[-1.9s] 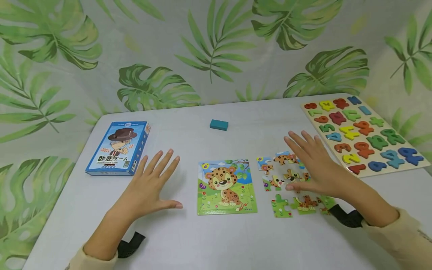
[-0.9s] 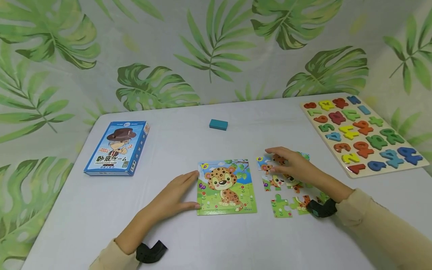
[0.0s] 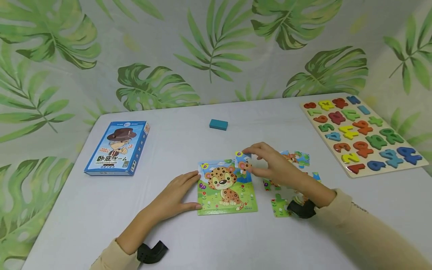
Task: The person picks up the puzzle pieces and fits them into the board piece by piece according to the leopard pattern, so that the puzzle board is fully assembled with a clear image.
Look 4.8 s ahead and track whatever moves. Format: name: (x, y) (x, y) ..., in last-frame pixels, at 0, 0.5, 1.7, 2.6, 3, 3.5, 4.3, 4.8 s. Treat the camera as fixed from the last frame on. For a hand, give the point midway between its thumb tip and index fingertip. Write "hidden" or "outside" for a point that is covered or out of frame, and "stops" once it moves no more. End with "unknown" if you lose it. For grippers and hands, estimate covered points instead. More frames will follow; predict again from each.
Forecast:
puzzle corner piece with yellow bird: (243, 159) (214, 171) (209, 169) stops
puzzle piece with leopard forehead: (289, 157) (289, 157) (289, 157) (289, 157) (289, 157) (282, 157) (250, 153) (224, 167)
right hand: (247, 161) (219, 170) (216, 170) (285, 147) (287, 152) (287, 155) (259, 155) (229, 167)

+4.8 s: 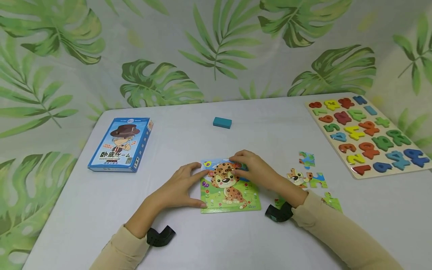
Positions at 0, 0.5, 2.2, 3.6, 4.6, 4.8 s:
puzzle corner piece with sky and leaves: (307, 158) (307, 158) (307, 158) (248, 165) stops
right hand: (233, 166) (230, 168) (308, 155) (249, 166) (241, 171) (246, 167)

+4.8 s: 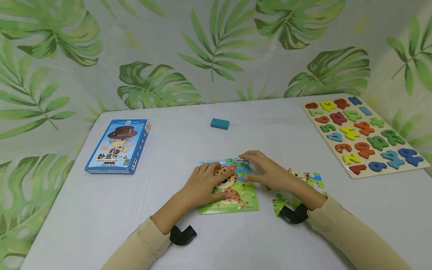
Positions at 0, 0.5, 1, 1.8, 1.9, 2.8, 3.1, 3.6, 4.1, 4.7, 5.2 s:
puzzle piece with butterfly and leopard cheek: (273, 181) (273, 181) (274, 181) (257, 173) (244, 174) (212, 184) stops
puzzle piece with leopard nose: (295, 174) (295, 174) (295, 174) (295, 174) (295, 174) (295, 174) (295, 174) (295, 174) (295, 174) (294, 178) (285, 172)
left hand: (235, 182) (210, 179) (204, 190) (205, 192) unknown
right hand: (244, 167) (274, 168) (277, 178) (258, 175) (247, 175) (215, 183) (215, 185) (243, 170) (288, 170) (294, 178) (284, 171)

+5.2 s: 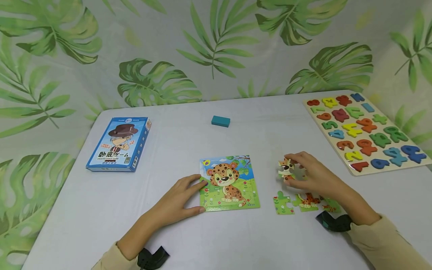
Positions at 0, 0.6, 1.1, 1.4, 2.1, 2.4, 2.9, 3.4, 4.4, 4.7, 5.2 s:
puzzle piece with leopard nose: (287, 170) (235, 176) (227, 180) stops
blue and green puzzle edge piece: (315, 177) (315, 177) (315, 177) (315, 177) (315, 177) (315, 177) (315, 177) (314, 176) (302, 174) (271, 176) (239, 178)
right hand: (285, 169) (239, 176) (227, 180) (227, 181) (244, 175) (275, 168) (310, 169) (310, 174) (298, 175) (269, 178) (240, 179)

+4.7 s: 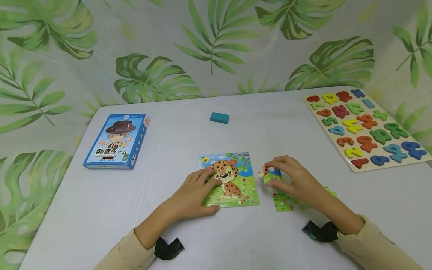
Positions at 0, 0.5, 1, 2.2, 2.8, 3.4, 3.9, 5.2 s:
blue and green puzzle edge piece: (271, 174) (239, 176) (240, 178) (243, 179) stops
green grass puzzle corner piece: (283, 203) (283, 203) (283, 203) (283, 203) (283, 197) (262, 188) (220, 190) (213, 195)
left hand: (224, 193) (228, 192) (234, 191) unknown
right hand: (268, 176) (239, 177) (238, 178) (281, 192) (281, 194) (263, 186) (224, 187) (220, 189)

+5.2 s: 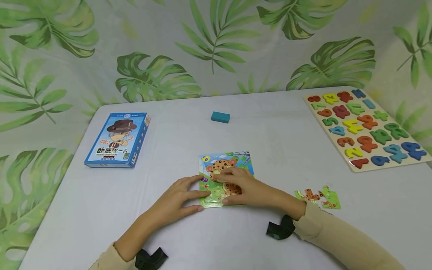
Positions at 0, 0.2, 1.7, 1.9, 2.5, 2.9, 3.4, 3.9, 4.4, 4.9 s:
puzzle piece with leopard paws: (308, 196) (308, 196) (306, 197) (303, 197) (267, 194) (240, 190) (229, 192) stops
right hand: (221, 188) (235, 181) (304, 197) (302, 197) (264, 194) (239, 192) (231, 192) (230, 195) (250, 187) (307, 184)

